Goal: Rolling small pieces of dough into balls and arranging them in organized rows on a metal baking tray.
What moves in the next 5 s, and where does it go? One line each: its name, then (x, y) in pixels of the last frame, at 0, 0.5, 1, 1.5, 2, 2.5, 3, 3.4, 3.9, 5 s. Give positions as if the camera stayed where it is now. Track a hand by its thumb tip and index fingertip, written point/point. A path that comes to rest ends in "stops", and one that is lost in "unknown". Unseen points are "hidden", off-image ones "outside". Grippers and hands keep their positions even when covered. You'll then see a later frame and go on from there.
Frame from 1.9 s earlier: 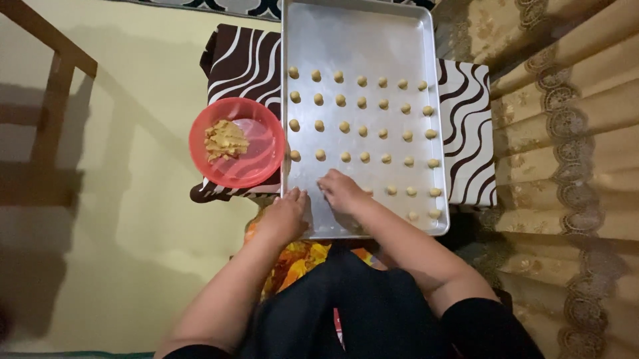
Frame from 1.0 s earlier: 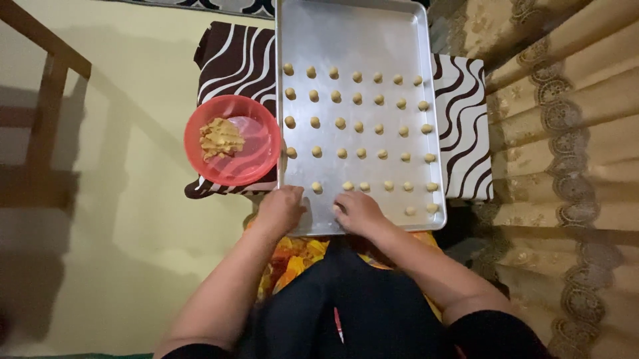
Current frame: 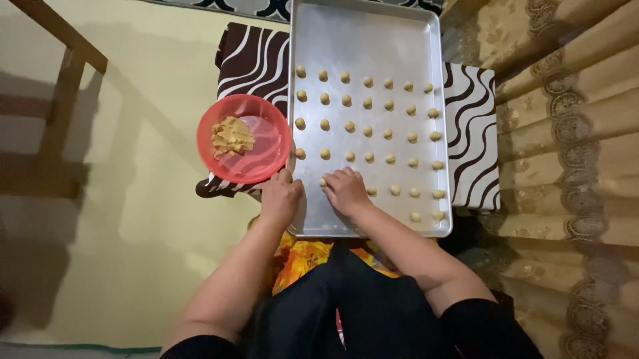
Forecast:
left hand: (297, 188)/(295, 191) (300, 187)/(297, 180) (297, 188)/(296, 185) (299, 189)/(295, 188) (301, 188)/(297, 187) (325, 214)/(323, 210) stops
right hand: (323, 189)/(324, 179) (348, 189)/(351, 173) (351, 192)/(354, 182) (370, 200)/(373, 181) (372, 187)/(377, 176) (391, 194)/(395, 183) (404, 193)/(412, 177) (408, 192)/(410, 182) (387, 187)/(387, 180) (346, 188)/(349, 187)

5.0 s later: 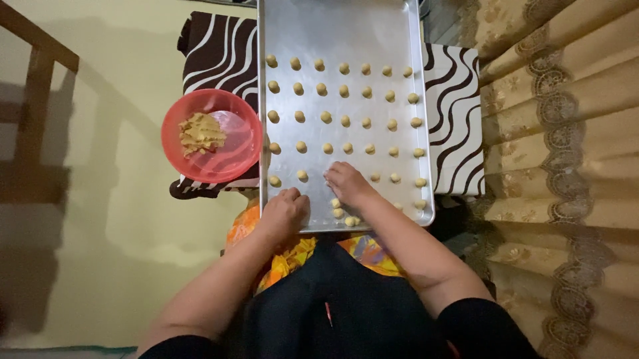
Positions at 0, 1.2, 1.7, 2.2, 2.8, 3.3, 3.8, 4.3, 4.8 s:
left hand: (305, 208)/(303, 205) (338, 218)/(333, 207) (279, 209)/(277, 210) (278, 209)/(279, 207) (271, 202)/(275, 195) (269, 195)/(274, 194) (268, 198)/(279, 179) (303, 219)/(307, 207) (307, 240)/(311, 222)
right hand: (324, 182)/(327, 181) (334, 221)/(344, 215) (313, 217)/(312, 210) (306, 216)/(307, 209) (310, 189)/(307, 183) (301, 188)/(303, 187) (333, 186)/(331, 173) (344, 223)/(349, 216) (337, 224)/(334, 218)

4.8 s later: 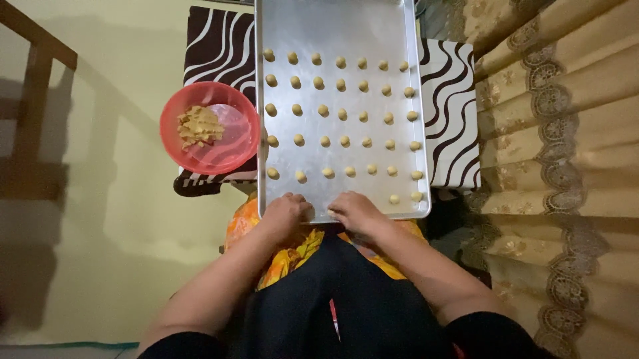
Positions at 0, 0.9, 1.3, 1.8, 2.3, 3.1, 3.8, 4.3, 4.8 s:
left hand: (305, 231)/(309, 213) (306, 224)/(304, 213) (310, 216)/(311, 206) (313, 215)/(316, 205) (320, 215)/(322, 209) (331, 204)/(329, 204) (299, 216)/(298, 207) (293, 204)/(291, 196) (273, 204)/(273, 203)
right hand: (335, 215)/(332, 210) (340, 185)/(336, 180) (353, 214)/(355, 213) (348, 176)/(343, 169) (350, 212)/(354, 209) (348, 207)/(353, 207) (330, 212)/(335, 206) (326, 211)/(332, 204) (301, 206)/(306, 205)

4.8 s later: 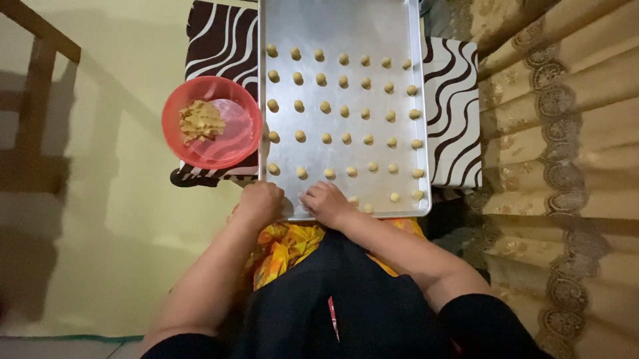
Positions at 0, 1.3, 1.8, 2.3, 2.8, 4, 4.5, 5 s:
left hand: (274, 201)/(274, 200) (327, 180)/(329, 174) (324, 191)/(330, 176) (316, 191)/(320, 182) stops
right hand: (302, 204)/(307, 203) (347, 180)/(348, 172) (352, 208)/(353, 197) (352, 210)/(353, 205) (346, 202)/(355, 205) (355, 202)/(356, 205) (354, 204)/(354, 201) (353, 207)/(353, 200)

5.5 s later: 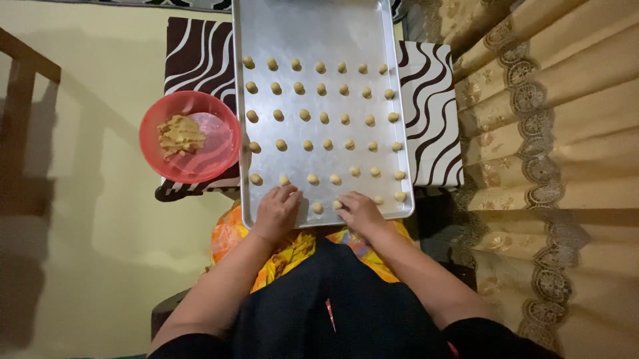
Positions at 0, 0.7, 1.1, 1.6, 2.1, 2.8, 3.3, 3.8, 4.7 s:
right hand: (338, 211)/(339, 203) (357, 206)/(357, 202) (353, 206)/(356, 202) (354, 174)/(354, 167) (355, 183)/(356, 170) (354, 208)/(358, 201) (368, 187)/(364, 177) (369, 208)/(374, 197) (372, 195)/(380, 186)

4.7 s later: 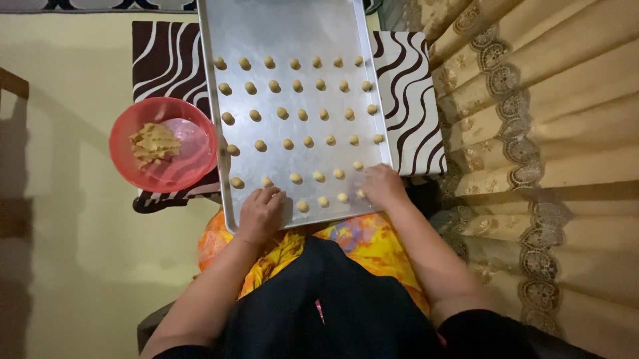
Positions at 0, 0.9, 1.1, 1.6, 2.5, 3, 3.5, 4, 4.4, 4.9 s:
left hand: (283, 204)/(284, 194) (284, 204)/(285, 193) (286, 207)/(285, 194) (284, 202)/(285, 193) (275, 196)/(275, 192) (276, 194)/(276, 190) (274, 195)/(275, 190) (238, 190)/(237, 176) (238, 193)/(239, 179) (237, 189)/(240, 181)
right hand: (357, 189)/(365, 180) (387, 169)/(388, 163) (383, 189)/(387, 177) (382, 175)/(385, 167) (360, 176)/(360, 163) (337, 180)/(336, 167) (321, 185)/(320, 172) (301, 187)/(299, 174) (294, 185)/(291, 171) (266, 184)/(261, 178)

